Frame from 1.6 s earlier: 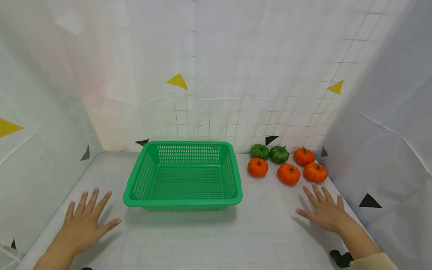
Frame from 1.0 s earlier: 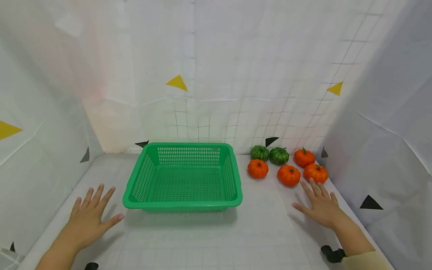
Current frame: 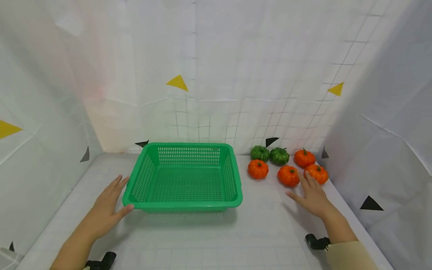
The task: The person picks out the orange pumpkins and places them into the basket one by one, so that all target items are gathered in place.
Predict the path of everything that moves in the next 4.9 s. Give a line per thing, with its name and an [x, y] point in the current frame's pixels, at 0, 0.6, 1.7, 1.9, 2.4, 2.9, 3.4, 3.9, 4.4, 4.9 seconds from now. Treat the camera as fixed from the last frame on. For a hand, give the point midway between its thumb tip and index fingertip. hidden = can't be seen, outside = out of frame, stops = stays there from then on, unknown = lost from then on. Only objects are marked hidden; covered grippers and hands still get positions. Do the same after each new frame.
small orange pumpkin: [289, 176] [289, 176] [289, 176] [289, 176] [289, 176] [287, 177] [286, 178] [288, 179] [286, 177] [278, 172]
right hand: [297, 182] [296, 176] [296, 170] [296, 171] [295, 172] [294, 174] [293, 175] [295, 176] [293, 173] [285, 169]

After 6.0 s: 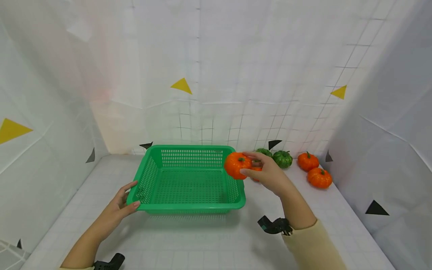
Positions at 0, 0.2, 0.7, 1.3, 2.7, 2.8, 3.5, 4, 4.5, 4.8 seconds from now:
small orange pumpkin: [238, 166] [229, 165] [210, 167] [185, 169] [164, 187] [165, 188] stops
right hand: [246, 162] [237, 162] [217, 163] [191, 166] [168, 184] [168, 184] [169, 188] [170, 186] [174, 183] [180, 182]

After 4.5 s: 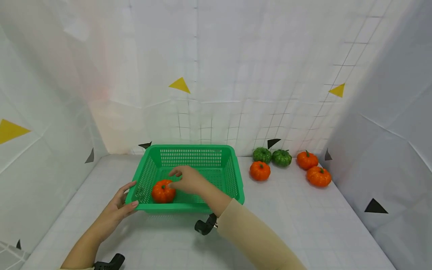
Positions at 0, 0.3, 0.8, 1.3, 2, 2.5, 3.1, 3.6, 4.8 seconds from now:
right hand: [172, 182] [178, 182] [197, 178] [218, 175] [245, 168] [257, 167] [264, 165] stops

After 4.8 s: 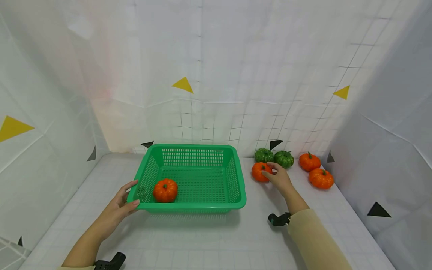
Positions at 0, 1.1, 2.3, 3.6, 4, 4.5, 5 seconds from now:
small orange pumpkin: [262, 172] [263, 171] [262, 171] [244, 167] [235, 165] [219, 161] [202, 161]
right hand: [269, 167] [270, 168] [269, 167] [252, 163] [242, 160] [225, 156] [207, 155]

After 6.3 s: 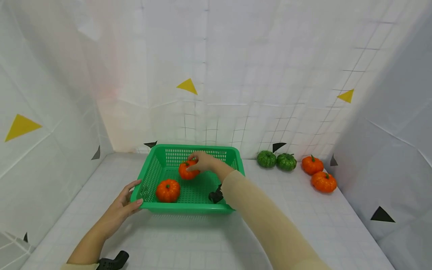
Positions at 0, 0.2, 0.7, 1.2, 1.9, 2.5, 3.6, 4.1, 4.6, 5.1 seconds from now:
right hand: [191, 165] [191, 167] [190, 168] [189, 168] [195, 165] [202, 169] [221, 176] [231, 176] [244, 174] [258, 173]

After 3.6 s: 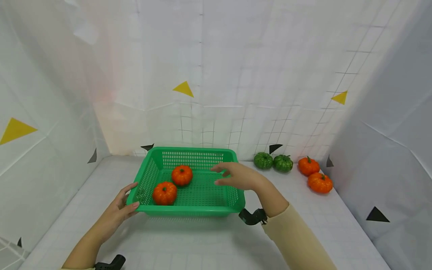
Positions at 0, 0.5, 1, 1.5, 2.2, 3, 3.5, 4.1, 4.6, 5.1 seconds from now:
right hand: [217, 177] [227, 177] [240, 175] [254, 174] [276, 172] [302, 173] [317, 175] [328, 177] [333, 181] [332, 181]

